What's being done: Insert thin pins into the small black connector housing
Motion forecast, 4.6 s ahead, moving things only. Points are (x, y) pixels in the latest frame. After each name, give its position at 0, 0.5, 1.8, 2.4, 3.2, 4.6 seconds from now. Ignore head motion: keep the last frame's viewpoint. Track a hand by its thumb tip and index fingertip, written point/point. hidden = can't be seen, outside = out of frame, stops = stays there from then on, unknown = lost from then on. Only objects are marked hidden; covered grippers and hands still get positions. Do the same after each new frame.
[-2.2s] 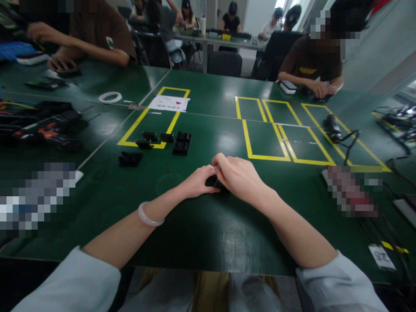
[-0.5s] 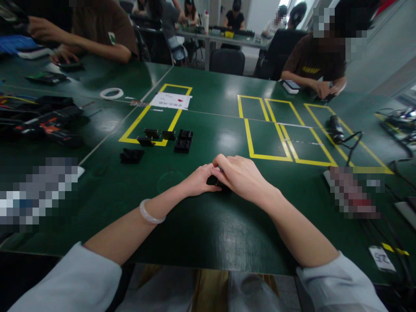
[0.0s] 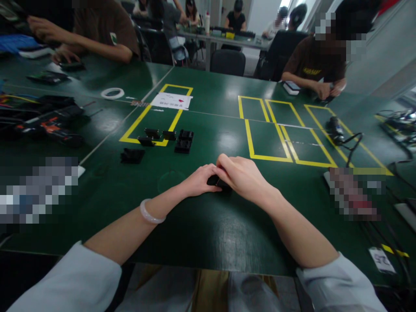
right hand: (214, 169)/(219, 170) (215, 165)/(219, 167) (218, 162)/(219, 164) (216, 162)/(217, 161) (217, 161)/(217, 160) (216, 166)/(216, 163)

